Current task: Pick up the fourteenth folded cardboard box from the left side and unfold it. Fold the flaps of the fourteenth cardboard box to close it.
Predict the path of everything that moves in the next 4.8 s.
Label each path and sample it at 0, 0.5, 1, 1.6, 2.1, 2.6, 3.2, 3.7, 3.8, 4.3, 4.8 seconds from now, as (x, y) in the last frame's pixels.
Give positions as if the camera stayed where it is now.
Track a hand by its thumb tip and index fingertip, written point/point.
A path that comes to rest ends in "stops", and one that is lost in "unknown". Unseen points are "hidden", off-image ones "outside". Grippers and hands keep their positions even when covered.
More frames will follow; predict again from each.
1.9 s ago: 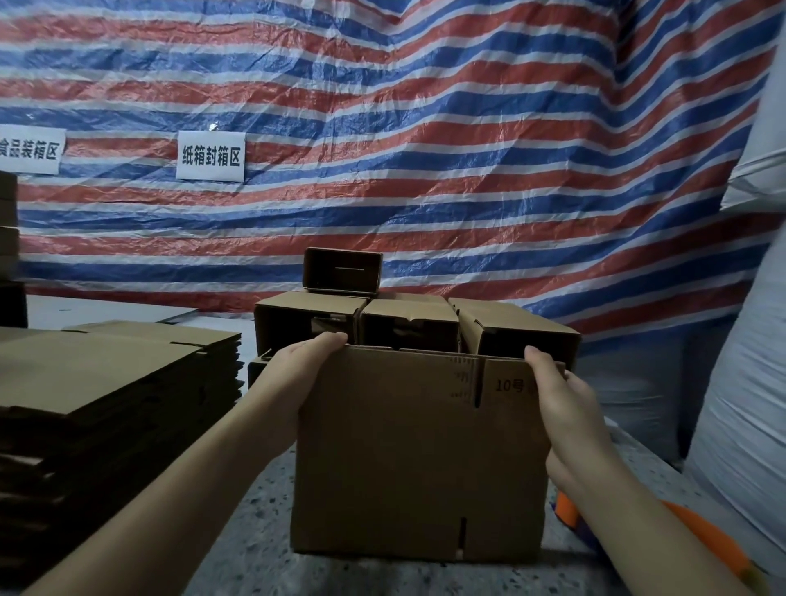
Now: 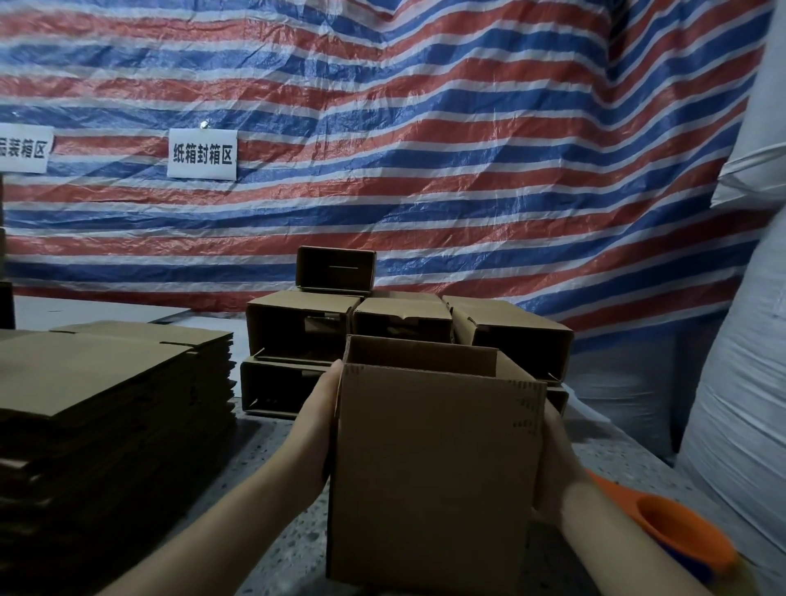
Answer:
brown cardboard box: hidden hidden (437, 469) (439, 470) (434, 475) (436, 477) (437, 483) stops

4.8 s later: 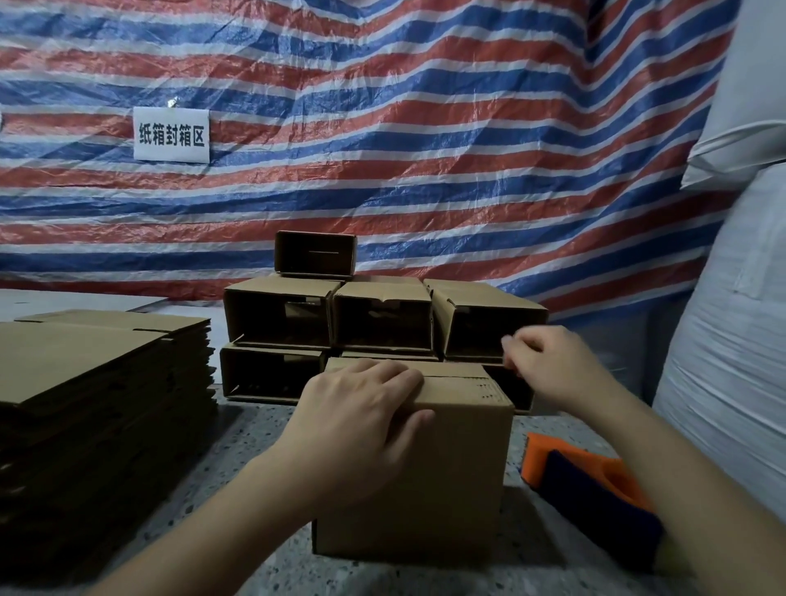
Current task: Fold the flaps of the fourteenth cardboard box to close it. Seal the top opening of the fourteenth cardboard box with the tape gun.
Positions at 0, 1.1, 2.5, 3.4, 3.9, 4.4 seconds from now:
orange and blue tape gun: (602, 498) (598, 352) (410, 309) (383, 311) (415, 313) (441, 315)
left hand: (432, 407)/(418, 382) (434, 407)/(423, 379) (324, 303)/(349, 318) (334, 305)/(345, 310) unknown
right hand: (500, 334)/(504, 367) (582, 315)/(582, 358) (389, 299)/(409, 320) (385, 268)/(413, 296) unknown

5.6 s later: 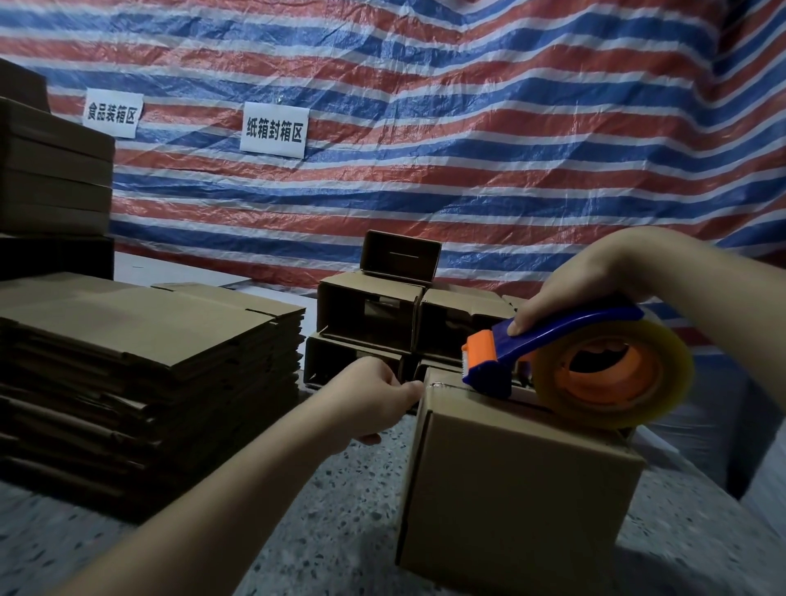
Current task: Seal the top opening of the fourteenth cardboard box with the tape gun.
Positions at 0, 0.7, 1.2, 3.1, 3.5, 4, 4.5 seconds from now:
orange and blue tape gun: (587, 362) (593, 368) (609, 363) outside outside outside outside
left hand: (421, 377)/(400, 405) (426, 385)/(427, 428) (401, 348)/(408, 375) (582, 454)/(528, 392) (586, 457)/(537, 389) (647, 470)/(585, 416) (652, 472)/(603, 412)
right hand: (514, 337)/(541, 353) (511, 338)/(536, 354) (513, 337)/(536, 353) (609, 357)/(605, 356) (654, 389)/(680, 398) (672, 389)/(685, 406) (699, 420)/(737, 422)

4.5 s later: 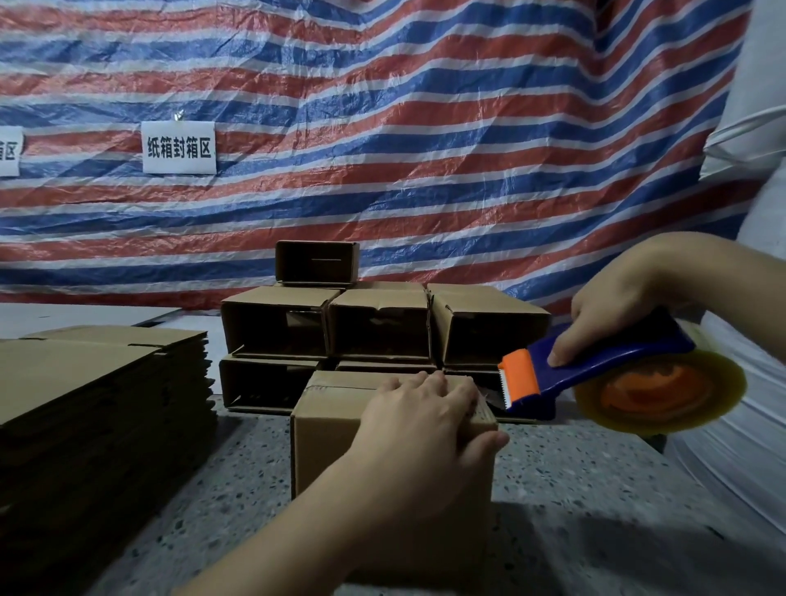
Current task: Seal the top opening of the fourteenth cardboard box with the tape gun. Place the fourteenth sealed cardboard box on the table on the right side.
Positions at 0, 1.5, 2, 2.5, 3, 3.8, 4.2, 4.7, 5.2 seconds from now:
brown cardboard box: (393, 474) (391, 479) (389, 479) (389, 480) (391, 478) (389, 435) (383, 442) (372, 456) (409, 178)
orange and blue tape gun: (629, 372) (620, 556) stops
left hand: (505, 429)/(474, 381) (499, 428)/(485, 378) (498, 428)/(483, 374) (500, 426)/(472, 357) (477, 380)/(459, 322) (284, 368)/(326, 378) unknown
right hand: (546, 373)/(592, 367) (496, 359)/(488, 418) (483, 393)/(464, 411) (483, 370)/(466, 398) (506, 403)/(482, 428) (504, 361)/(474, 390) unknown

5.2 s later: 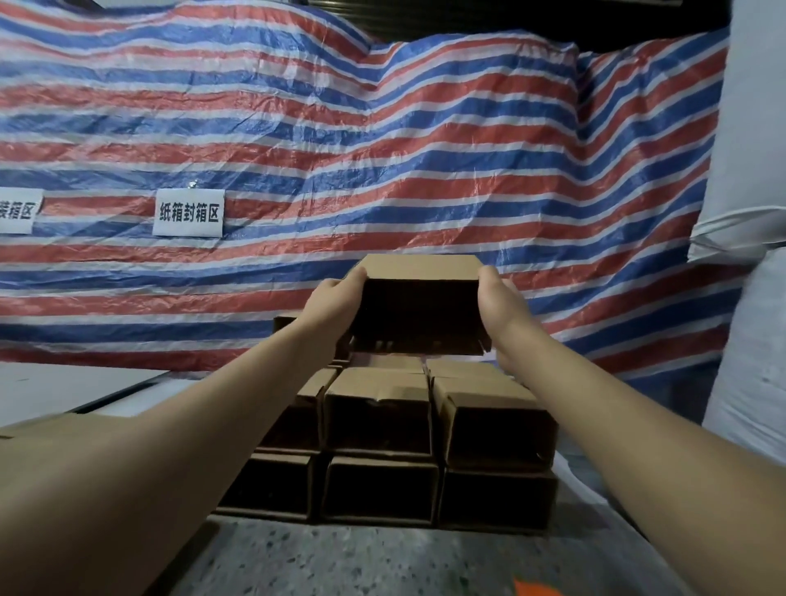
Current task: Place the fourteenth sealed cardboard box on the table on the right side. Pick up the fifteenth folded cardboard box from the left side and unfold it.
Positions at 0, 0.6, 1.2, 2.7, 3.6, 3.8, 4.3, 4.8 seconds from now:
brown cardboard box: (420, 304) (400, 318) (394, 330) (226, 467) stops
brown cardboard box: (43, 436) hidden hidden (52, 445) (168, 404) (241, 406) (373, 458) (385, 543)
left hand: (360, 262)/(362, 286) (360, 310)/(363, 326) (351, 316)/(352, 323) (48, 527)/(26, 500) outside outside (206, 352)/(232, 382) (272, 441)/(262, 480)
right hand: (481, 268)/(472, 283) (434, 309)/(429, 321) (438, 315)/(444, 329) (308, 402)/(300, 441) (284, 373)/(299, 390) (357, 316)/(349, 342) (464, 372)/(448, 382) (465, 474)/(445, 486)

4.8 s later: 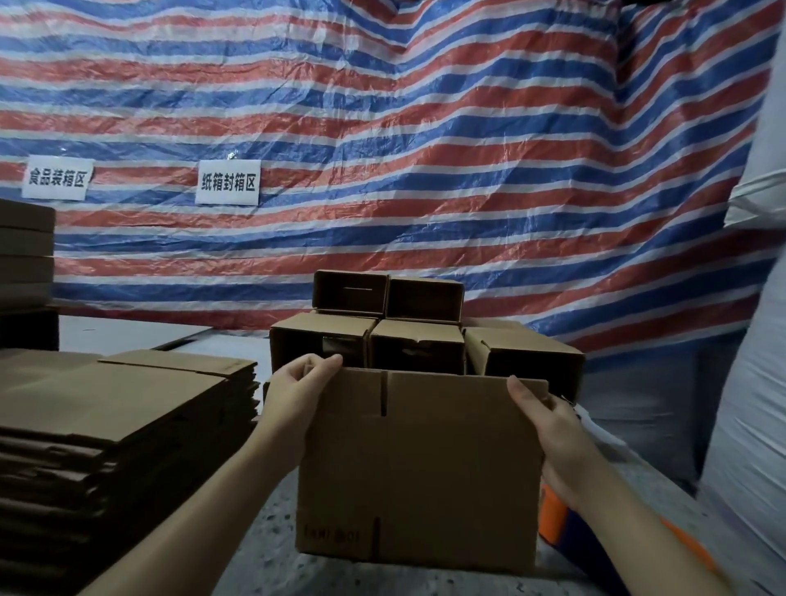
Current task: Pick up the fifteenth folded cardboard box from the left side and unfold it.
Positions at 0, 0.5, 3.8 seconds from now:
brown cardboard box: (420, 468) (428, 466) (432, 481)
left hand: (344, 354)/(339, 380) (348, 350)/(350, 370) (369, 401)/(362, 385)

